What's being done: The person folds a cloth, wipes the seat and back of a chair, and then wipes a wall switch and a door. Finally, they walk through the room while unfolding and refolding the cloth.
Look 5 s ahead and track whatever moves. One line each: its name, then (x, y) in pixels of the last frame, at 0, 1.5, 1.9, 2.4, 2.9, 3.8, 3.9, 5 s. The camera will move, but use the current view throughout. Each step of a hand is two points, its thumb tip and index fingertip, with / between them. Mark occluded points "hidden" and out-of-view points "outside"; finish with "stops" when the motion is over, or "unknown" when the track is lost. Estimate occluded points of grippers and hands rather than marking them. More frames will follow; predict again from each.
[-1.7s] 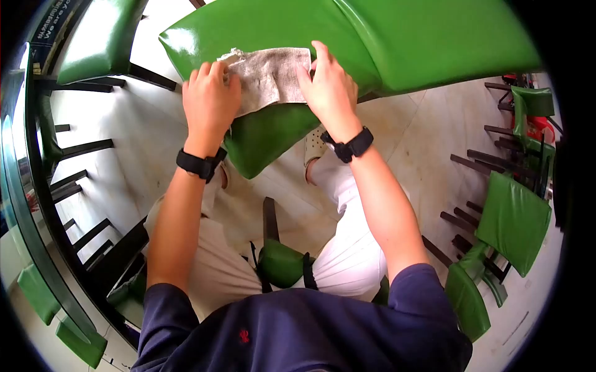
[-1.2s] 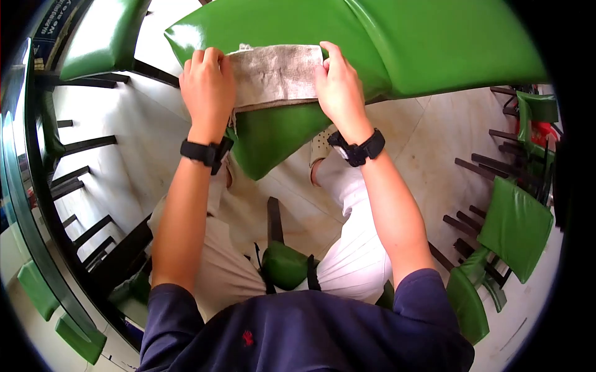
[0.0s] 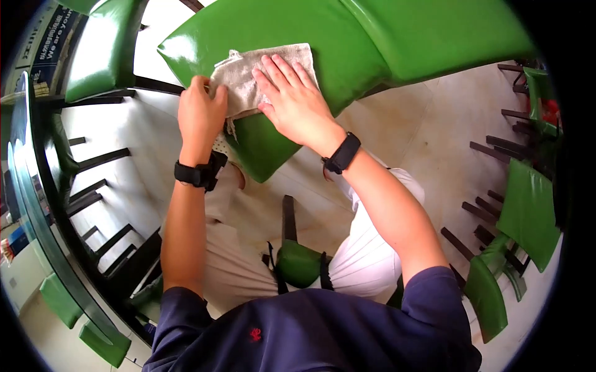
beige cleaning cloth: (257, 78) (256, 79) (257, 78) (251, 80) (255, 78) (257, 73) (255, 73) (270, 69)
left hand: (222, 86)/(208, 85) (219, 79)/(220, 79) (203, 74)/(218, 70) (200, 74)/(210, 73) (216, 109)/(212, 101) (213, 85)/(210, 79) (219, 88)/(214, 85) (232, 79)/(237, 70)
right hand: (261, 101)/(259, 70) (263, 102)/(258, 68) (269, 89)/(267, 75) (249, 85)/(253, 83) (264, 77)/(269, 81) (259, 84)/(261, 82) (258, 85)/(261, 84) (246, 95)/(249, 87)

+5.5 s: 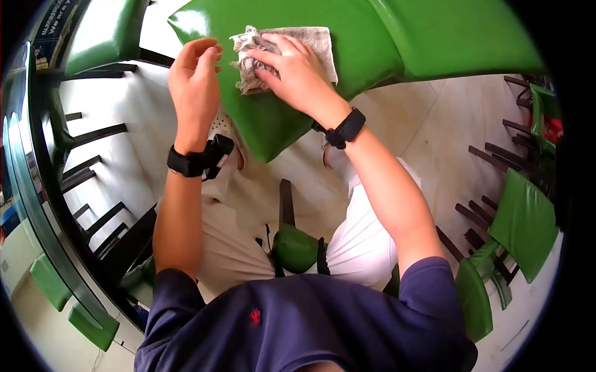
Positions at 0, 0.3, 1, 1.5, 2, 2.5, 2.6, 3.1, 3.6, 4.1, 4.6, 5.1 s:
beige cleaning cloth: (279, 54) (279, 55) (284, 52) (284, 48) (286, 45) (306, 51) (316, 52) (315, 51) (309, 52) (328, 45) (330, 41) (315, 37)
left hand: (210, 50)/(216, 41) (242, 67)/(236, 62) (235, 60)/(232, 55) (264, 50)/(260, 44) (252, 53)/(244, 40) (286, 43)/(293, 35) (294, 44)/(304, 39) (290, 34)/(304, 31) (286, 31)/(298, 32) (319, 55)/(329, 45) (312, 51)/(319, 43) (308, 37)/(307, 34)
right hand: (260, 70)/(251, 54) (260, 69)/(252, 52) (262, 67)/(261, 59) (284, 59)/(276, 53) (275, 64)/(284, 58) (322, 45)/(323, 48) (336, 41)/(337, 43) (329, 59)/(337, 42) (319, 44)/(327, 44) (333, 35)/(338, 38) (323, 43)/(342, 36) (323, 32)/(322, 20)

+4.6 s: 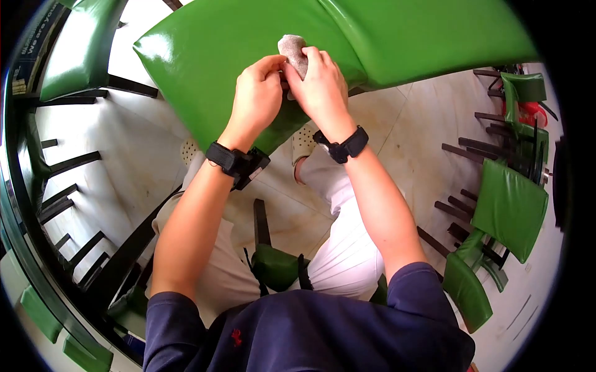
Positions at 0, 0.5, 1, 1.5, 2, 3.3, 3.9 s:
beige cleaning cloth: (294, 59) (278, 57) (273, 52) (345, 49) (270, 55) (311, 47) (242, 67)
left hand: (276, 71)/(284, 61) (272, 58)/(270, 55) (265, 66)/(271, 64) (263, 79)/(269, 69) (245, 84)/(250, 58) (266, 73)/(272, 49) (230, 76)/(234, 57)
right hand: (288, 62)/(306, 53) (286, 51)/(285, 38) (273, 67)/(284, 39) (352, 66)/(357, 55) (284, 68)/(282, 61) (330, 65)/(331, 58) (260, 68)/(250, 59)

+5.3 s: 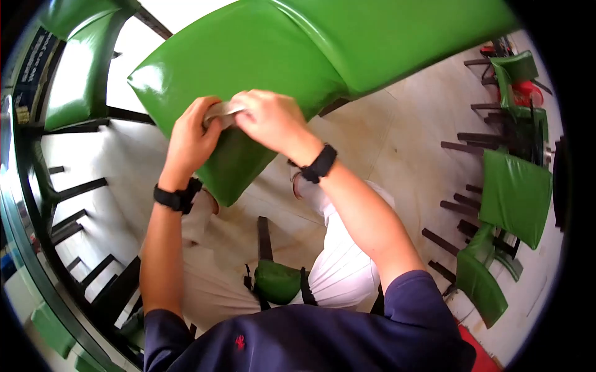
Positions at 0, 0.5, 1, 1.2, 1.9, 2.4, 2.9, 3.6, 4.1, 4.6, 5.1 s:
beige cleaning cloth: (225, 113) (233, 104) (226, 122) (229, 118) (227, 114) (287, 48) (244, 72) (284, 13) (201, 15) (152, 97) (125, 101)
left hand: (215, 120)/(217, 100) (216, 112)/(220, 90) (212, 124)/(211, 114) (215, 118)/(206, 115) (216, 125)/(219, 108) (218, 99)/(215, 77) (217, 130)/(217, 110) (209, 139)/(202, 112) (213, 135)/(204, 109) (202, 130)/(197, 125) (132, 109)/(117, 98)
right hand: (241, 112)/(240, 105) (247, 113)/(240, 92) (237, 112)/(241, 101) (236, 104)/(239, 93) (238, 122)/(233, 108) (307, 67)/(307, 55) (251, 87)/(252, 75) (298, 19)/(294, 6) (208, 18)/(196, 18) (166, 91)/(151, 96) (134, 88)/(122, 89)

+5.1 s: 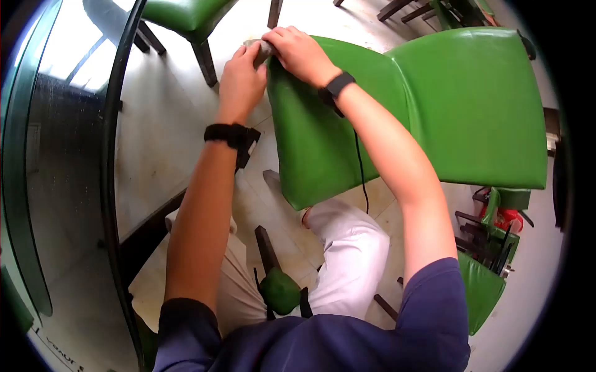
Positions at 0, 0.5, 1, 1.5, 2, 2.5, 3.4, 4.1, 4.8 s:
beige cleaning cloth: (263, 51) (265, 118) (277, 60) (292, 123) (345, 119) (360, 112) (357, 112) (348, 132) (326, 106)
left hand: (265, 65)/(256, 42) (251, 121)/(260, 120) (274, 77)/(275, 50) (287, 123)/(290, 115) (329, 120)/(339, 105) (353, 104)/(346, 93) (337, 91)/(340, 104) (342, 119)/(339, 112) (310, 87)/(302, 81)
right hand: (281, 50)/(270, 40) (277, 116)/(279, 117) (292, 55)/(283, 49) (303, 129)/(298, 118) (346, 126)/(355, 112) (374, 112)/(375, 107) (366, 119)/(366, 113) (370, 117)/(369, 113) (330, 147)/(333, 132)

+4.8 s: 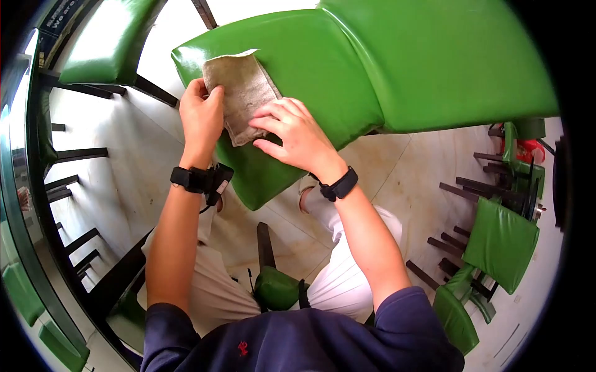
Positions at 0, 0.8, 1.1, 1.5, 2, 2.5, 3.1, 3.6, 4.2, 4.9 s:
beige cleaning cloth: (242, 97) (244, 95) (241, 90) (237, 88) (255, 101) (261, 106) (265, 114) (266, 106) (313, 83) (192, 65)
left hand: (220, 85)/(215, 81) (240, 107)/(237, 98) (257, 129)/(259, 117) (244, 116)/(243, 107) (257, 131)/(255, 122) (258, 128)/(257, 115) (260, 124)/(257, 113) (253, 111)/(249, 95) (281, 108)/(282, 80) (269, 131)/(265, 110)
right hand: (259, 139)/(257, 122) (270, 137)/(262, 123) (271, 124)/(267, 109) (270, 126)/(262, 111) (271, 121)/(269, 115) (274, 124)/(276, 116) (275, 120)/(281, 107) (274, 116)/(273, 99) (330, 97)/(329, 79) (202, 72)/(201, 58)

